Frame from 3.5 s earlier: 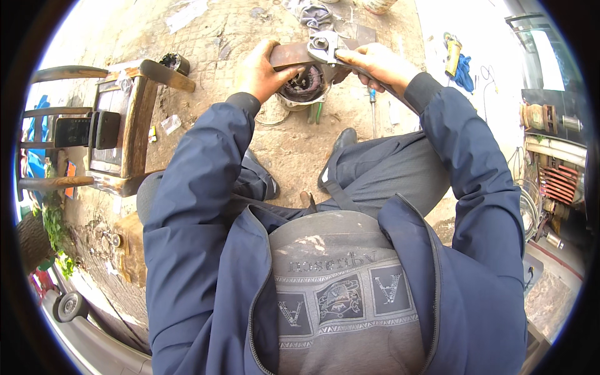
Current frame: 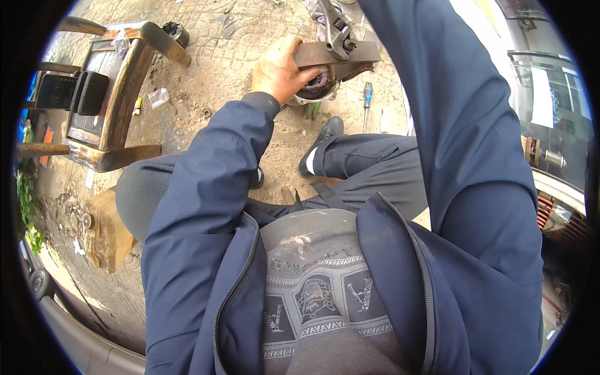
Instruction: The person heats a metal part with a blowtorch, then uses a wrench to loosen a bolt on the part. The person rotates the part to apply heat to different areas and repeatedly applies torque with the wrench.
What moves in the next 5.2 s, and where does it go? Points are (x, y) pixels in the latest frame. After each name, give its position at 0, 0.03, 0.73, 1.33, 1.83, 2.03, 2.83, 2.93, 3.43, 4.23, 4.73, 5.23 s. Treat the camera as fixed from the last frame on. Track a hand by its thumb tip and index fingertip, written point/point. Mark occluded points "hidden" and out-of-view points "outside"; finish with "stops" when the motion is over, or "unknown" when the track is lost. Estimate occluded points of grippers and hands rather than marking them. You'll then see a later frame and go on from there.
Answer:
large silver adjustable wrench: (328, 11) (342, 12) (312, 19) (338, 114) (396, 48) (382, 105) (391, 104) (356, 112) (393, 31) (345, 28) (345, 63) (401, 58)
left hand: (321, 69)/(302, 44) (322, 68)/(302, 43) (320, 68)/(299, 45) (319, 65)/(299, 44) (323, 71)/(301, 46) (321, 69)/(302, 45) (319, 67)/(300, 44) (318, 70)/(299, 47) (314, 68)/(298, 43) (305, 68)/(291, 42) (306, 71)/(296, 45) (313, 69)/(296, 44)
right hand: outside outside outside (342, 168)/(314, 159) (441, 53)/(445, 37) (401, 177)/(393, 153) (417, 172)/(418, 145) (369, 185)/(347, 171) (421, 19)/(431, 8) outside (265, 138)/(269, 117) (446, 77)/(456, 61)

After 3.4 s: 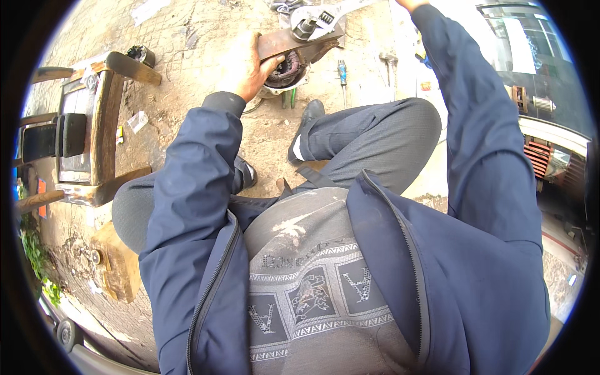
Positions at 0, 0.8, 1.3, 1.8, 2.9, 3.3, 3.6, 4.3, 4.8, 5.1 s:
large silver adjustable wrench: (352, 5) (303, 12) (304, 44) (365, 29) (313, 92) (309, 1) (363, 72) (351, 27) (145, 70) outside
left hand: (280, 57)/(259, 37) (271, 59)/(252, 37) (273, 62)/(257, 39) (279, 58)/(257, 38) (277, 59)/(257, 38) (280, 59)/(258, 38) (280, 59)/(259, 38) (274, 62)/(254, 40) stops
right hand: outside outside (242, 134)/(240, 113) (414, 38)/(421, 21) (332, 150)/(302, 146) outside (403, 129)/(397, 104) (395, 19)/(400, 13) (166, 78)/(167, 48) outside

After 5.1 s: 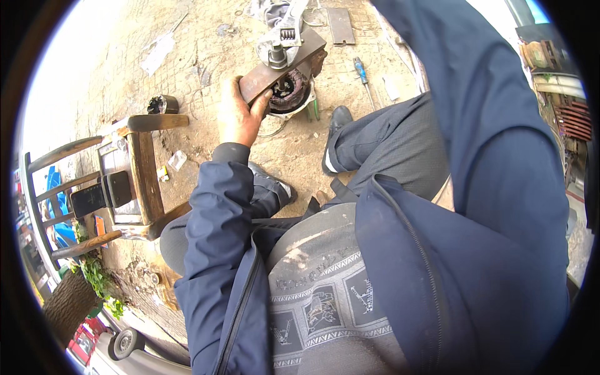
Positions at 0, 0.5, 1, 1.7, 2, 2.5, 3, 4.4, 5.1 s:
large silver adjustable wrench: (297, 9) (256, 105) (331, 29) (269, 106) (125, 69) (343, 91) (289, 13) (344, 87) (351, 65)
rusty steel puller bar with bolt and nut: (281, 64) (283, 58) (276, 68) (262, 63) (244, 98) (283, 63) (285, 62) (271, 63) (261, 70)
left hand: (268, 94)/(243, 79) (264, 90)/(249, 78) (266, 93)/(238, 78) (247, 102)/(226, 84) (260, 104)/(240, 82) (274, 86)/(249, 76) (275, 86)/(246, 72) (256, 95)/(234, 79) (257, 110)/(231, 80)
right hand: outside (233, 183)/(231, 170) (390, 9)/(391, 3) (253, 192)/(247, 181) (141, 82)/(132, 60) (398, 148)/(374, 125) outside (376, 116)/(377, 96) (402, 68)/(395, 69)

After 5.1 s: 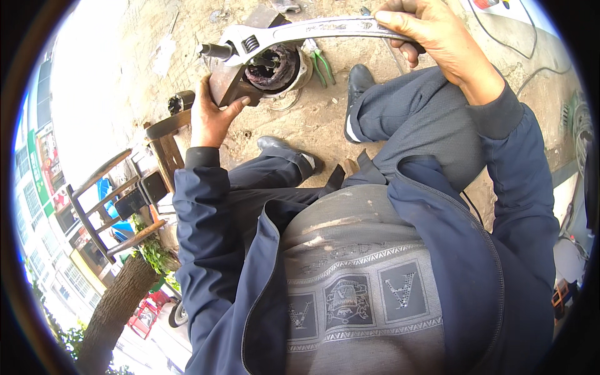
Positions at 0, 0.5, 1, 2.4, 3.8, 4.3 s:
large silver adjustable wrench: (314, 29) (230, 10) (181, 215) (291, 107) (286, 113) (289, 105)
rusty steel puller bar with bolt and nut: (241, 56) (252, 49) (257, 38) (242, 53) stops
left hand: (247, 98)/(216, 75) (250, 95)/(221, 75) (249, 91)/(228, 76) (245, 99)/(217, 87) stops
right hand: (384, 15)/(380, 18) outside (201, 218)/(176, 207) (292, 115)/(295, 112) (277, 117)/(282, 121) (281, 107)/(289, 110)

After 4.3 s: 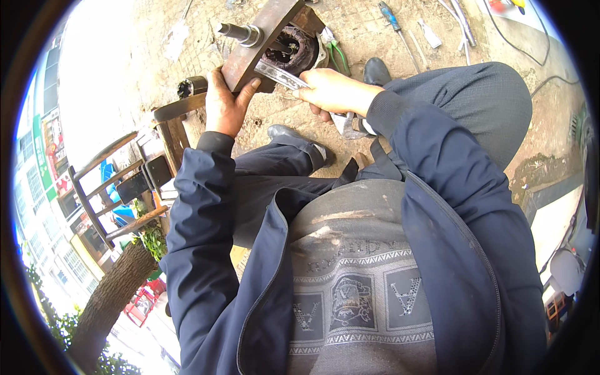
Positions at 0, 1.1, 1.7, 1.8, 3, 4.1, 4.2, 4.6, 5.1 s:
large silver adjustable wrench: (306, 91) (321, 132) (292, 122) (291, 122) (306, 136) (347, 81) (357, 61) (322, 88) (302, 85)
right hand: (297, 92)/(305, 96) (334, 137)/(335, 136) (291, 132)/(297, 133) (290, 130)/(297, 131) (308, 142)/(318, 138) (329, 86)/(339, 87) (335, 63)/(342, 69) (314, 93)/(328, 87) (297, 90)/(306, 87)

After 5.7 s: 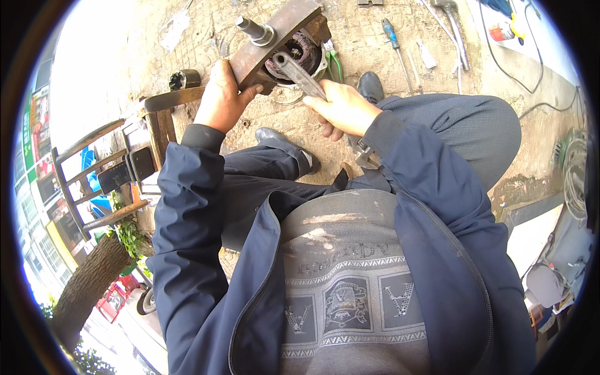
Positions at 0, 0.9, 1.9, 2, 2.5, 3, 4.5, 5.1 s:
large silver adjustable wrench: (323, 101) (351, 81) (341, 68) (340, 64) (343, 62) (335, 79) (400, 62) (422, 12)
right hand: (313, 102)/(323, 110) (351, 93)/(356, 92) (341, 84)/(343, 89) (340, 77)/(345, 81) (341, 74)/(346, 84) (324, 80)/(329, 82) (403, 60)/(405, 62) (409, 20)/(405, 14)

